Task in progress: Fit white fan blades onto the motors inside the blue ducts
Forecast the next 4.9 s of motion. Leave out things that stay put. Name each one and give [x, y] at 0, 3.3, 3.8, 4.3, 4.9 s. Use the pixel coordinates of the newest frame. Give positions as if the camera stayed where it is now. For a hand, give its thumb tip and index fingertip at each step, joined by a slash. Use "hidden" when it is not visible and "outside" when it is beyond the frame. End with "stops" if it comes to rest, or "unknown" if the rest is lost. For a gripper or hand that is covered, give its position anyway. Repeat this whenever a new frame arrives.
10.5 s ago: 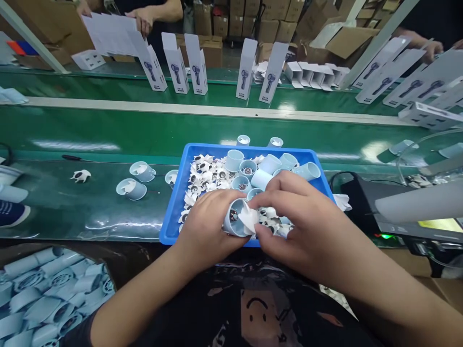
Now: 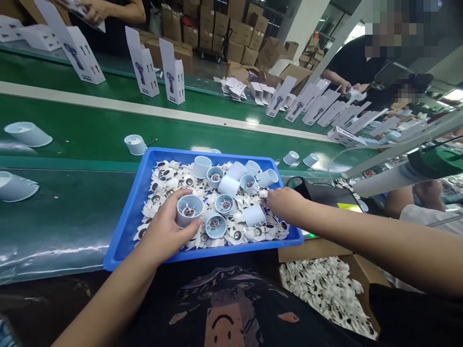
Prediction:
white and green hanging tool: [398, 176] hidden [367, 197] stops
light blue duct with motor: [190, 210] [109, 194] stops
light blue duct with motor: [202, 167] [279, 245] [173, 208] [167, 212] [179, 217]
white fan blade: [264, 194] [103, 192] stops
left hand: [199, 217]/[192, 193] [285, 254]/[288, 229] [189, 211]/[176, 195] [185, 218]/[168, 196] [196, 228]/[184, 200]

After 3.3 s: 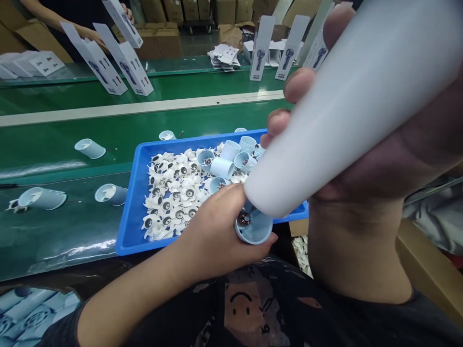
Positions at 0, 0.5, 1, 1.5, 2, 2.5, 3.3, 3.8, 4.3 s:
light blue duct with motor: [253, 224] [160, 201] [157, 205] [156, 210] [159, 221] [197, 221] [86, 225] [99, 221] [99, 221]
light blue duct with motor: [206, 160] [206, 160] [206, 160] [206, 160] [206, 160] [206, 160] [206, 160] [204, 162] [189, 208]
white fan blade: hidden hidden hidden [268, 181] [267, 179] [214, 217] [83, 221] [91, 221] [91, 221]
left hand: [268, 231]/[266, 205] [177, 200]/[166, 187] [173, 207]/[157, 189] [174, 216]/[160, 191] [174, 227]/[164, 197] [199, 233]/[196, 208] [114, 218]/[83, 202] [201, 175]/[202, 150] [190, 223]/[200, 174]

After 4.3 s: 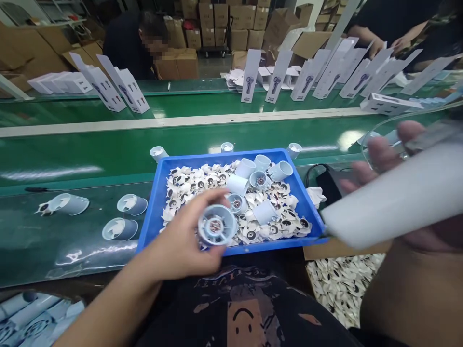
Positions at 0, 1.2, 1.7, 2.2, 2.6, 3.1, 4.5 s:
white and green hanging tool: hidden [398, 190] outside outside outside outside hidden
light blue duct with motor: [216, 227] [197, 223] [202, 231] [209, 242] [215, 251] [189, 253] hidden
white fan blade: hidden hidden hidden [275, 195] [222, 250] [190, 250] hidden
left hand: [215, 241]/[229, 195] [215, 225]/[207, 205] unknown

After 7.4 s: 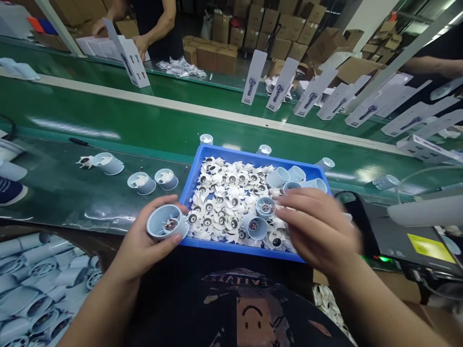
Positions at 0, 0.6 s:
left hand: [183, 232]/[176, 198] [187, 233]/[179, 207]
right hand: [250, 207]/[245, 199] [225, 201]/[229, 195]

